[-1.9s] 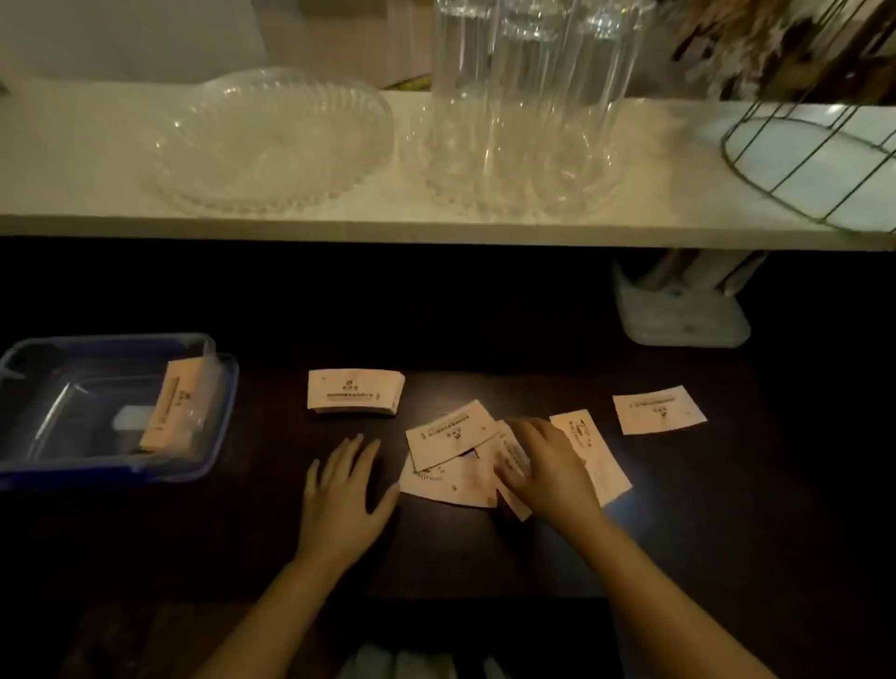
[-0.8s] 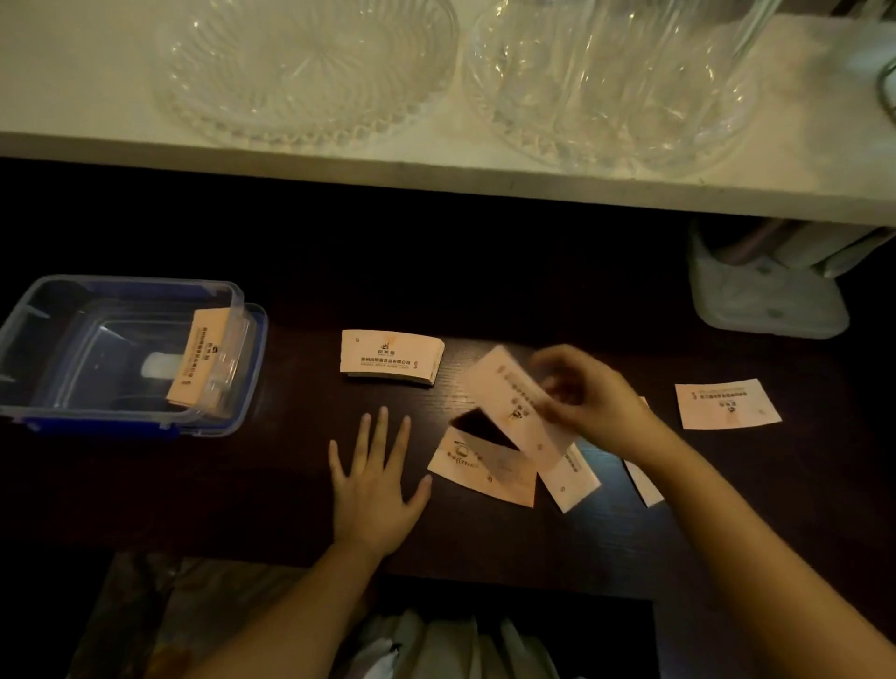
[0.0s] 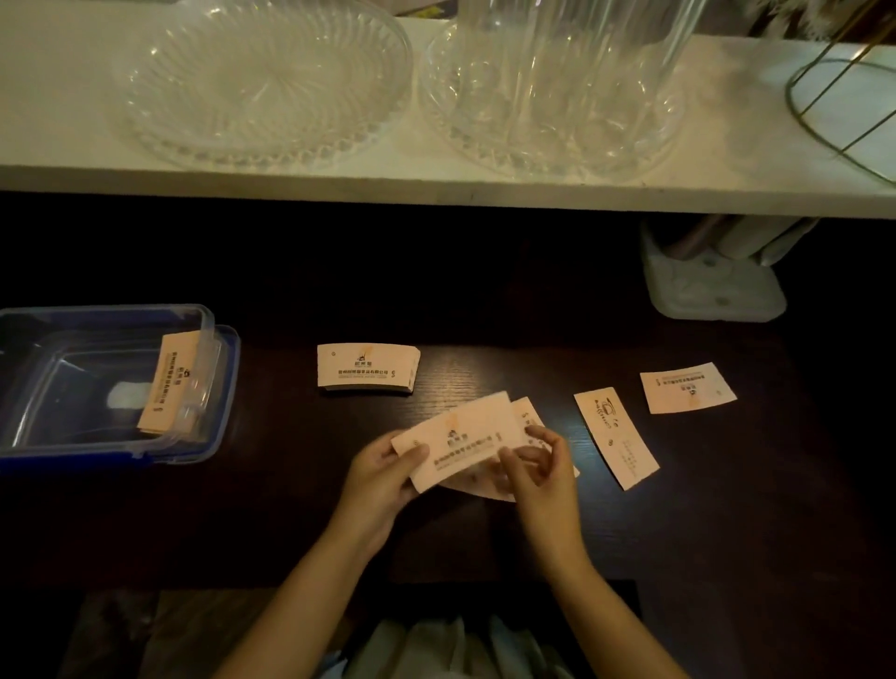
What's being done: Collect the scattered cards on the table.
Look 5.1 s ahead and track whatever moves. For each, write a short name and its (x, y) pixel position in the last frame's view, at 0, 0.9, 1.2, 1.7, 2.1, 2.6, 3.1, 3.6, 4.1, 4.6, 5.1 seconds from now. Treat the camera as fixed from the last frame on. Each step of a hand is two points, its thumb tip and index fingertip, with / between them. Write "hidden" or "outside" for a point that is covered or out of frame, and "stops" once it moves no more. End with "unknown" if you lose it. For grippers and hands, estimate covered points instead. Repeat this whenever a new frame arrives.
pink printed card: (458, 440) (398, 420) (481, 406) (430, 401) (417, 410) hidden hidden hidden hidden hidden hidden
pink printed card: (479, 482) (482, 424) (455, 446) (405, 440) (394, 448) (441, 420) (463, 429) hidden hidden hidden hidden
pink printed card: (529, 423) (529, 423) (529, 423) (533, 451) (530, 449) (510, 413) (521, 449) (517, 453) (509, 421) (552, 467) (538, 389)
pink printed card: (616, 437) (616, 437) (616, 437) (616, 437) (616, 437) (616, 437) (616, 437) (620, 430) (638, 440) (577, 440) (518, 430)
left hand: (425, 449)/(429, 433) (370, 416)/(385, 403) (430, 441)/(434, 426) (383, 438)/(385, 423) (372, 449)/(372, 435) (426, 425)/(436, 407) (473, 454)/(477, 426) (460, 455)/(462, 440) (452, 429)/(450, 416) (499, 435)/(499, 417) (456, 441)/(455, 424)
right hand: (498, 452)/(519, 429) (531, 414)/(525, 418) (531, 429)/(536, 418) (541, 506)/(533, 437) (533, 501)/(525, 459) (501, 438)/(503, 408) (531, 433)/(574, 387) (602, 464)/(638, 428) (666, 473)/(662, 453) (600, 446)/(592, 410) (687, 387)/(756, 398)

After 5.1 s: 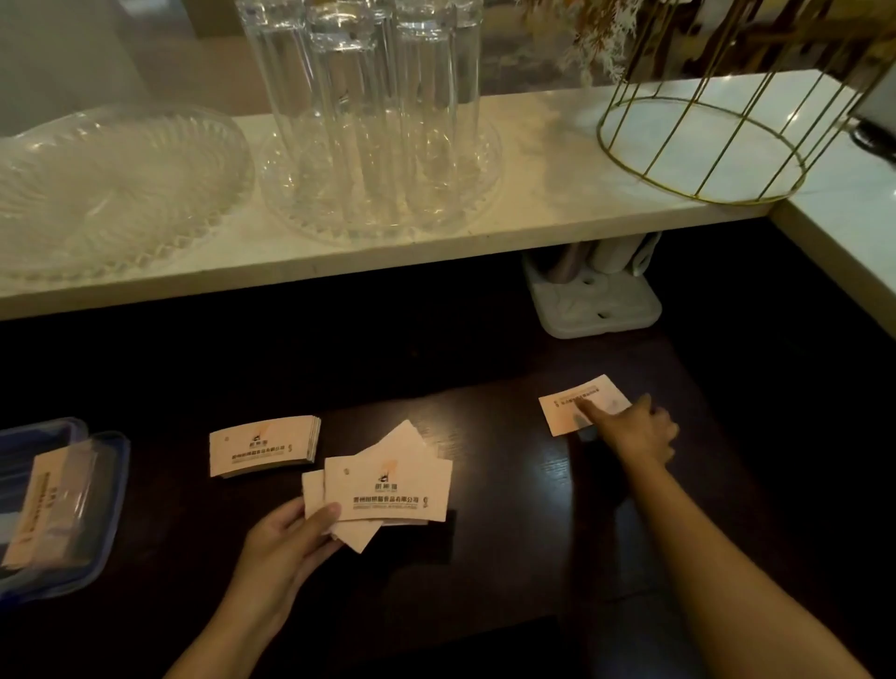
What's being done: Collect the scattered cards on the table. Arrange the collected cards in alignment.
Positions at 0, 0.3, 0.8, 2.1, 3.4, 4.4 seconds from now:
pink printed card: (388, 487) (369, 485) (377, 483) hidden hidden hidden
pink printed card: (584, 403) (567, 405) (512, 432) (377, 528) (295, 476) hidden
left hand: (339, 509)/(338, 491) (318, 511)/(320, 489) (327, 511)/(327, 487) (329, 534)/(334, 510) (251, 489)/(242, 457) (202, 458)/(223, 437)
right hand: (579, 404)/(646, 401) (546, 419)/(605, 393) (516, 457)/(528, 416) (393, 540)/(407, 447) (323, 466)/(337, 446) (314, 479)/(307, 414)

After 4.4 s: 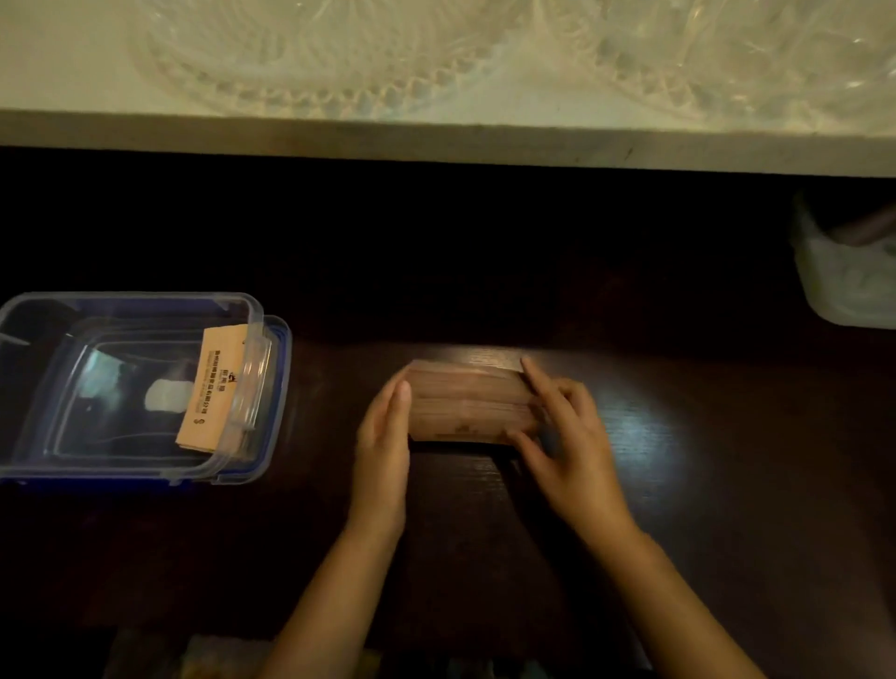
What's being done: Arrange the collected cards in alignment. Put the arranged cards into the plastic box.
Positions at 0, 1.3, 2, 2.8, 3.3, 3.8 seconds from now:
stack of pink printed cards: (469, 403) (480, 447) (542, 476) (113, 386) (168, 386) (185, 398)
left hand: (410, 387)/(419, 362) (442, 459)/(429, 395) (514, 460)/(517, 432) (84, 383)/(69, 344) (146, 383)/(153, 353) (164, 389)/(178, 378)
right hand: (509, 435)/(526, 357) (507, 470)/(506, 420) (561, 454)/(552, 433) (177, 401)/(174, 345) (192, 419)/(207, 382) (192, 416)/(206, 384)

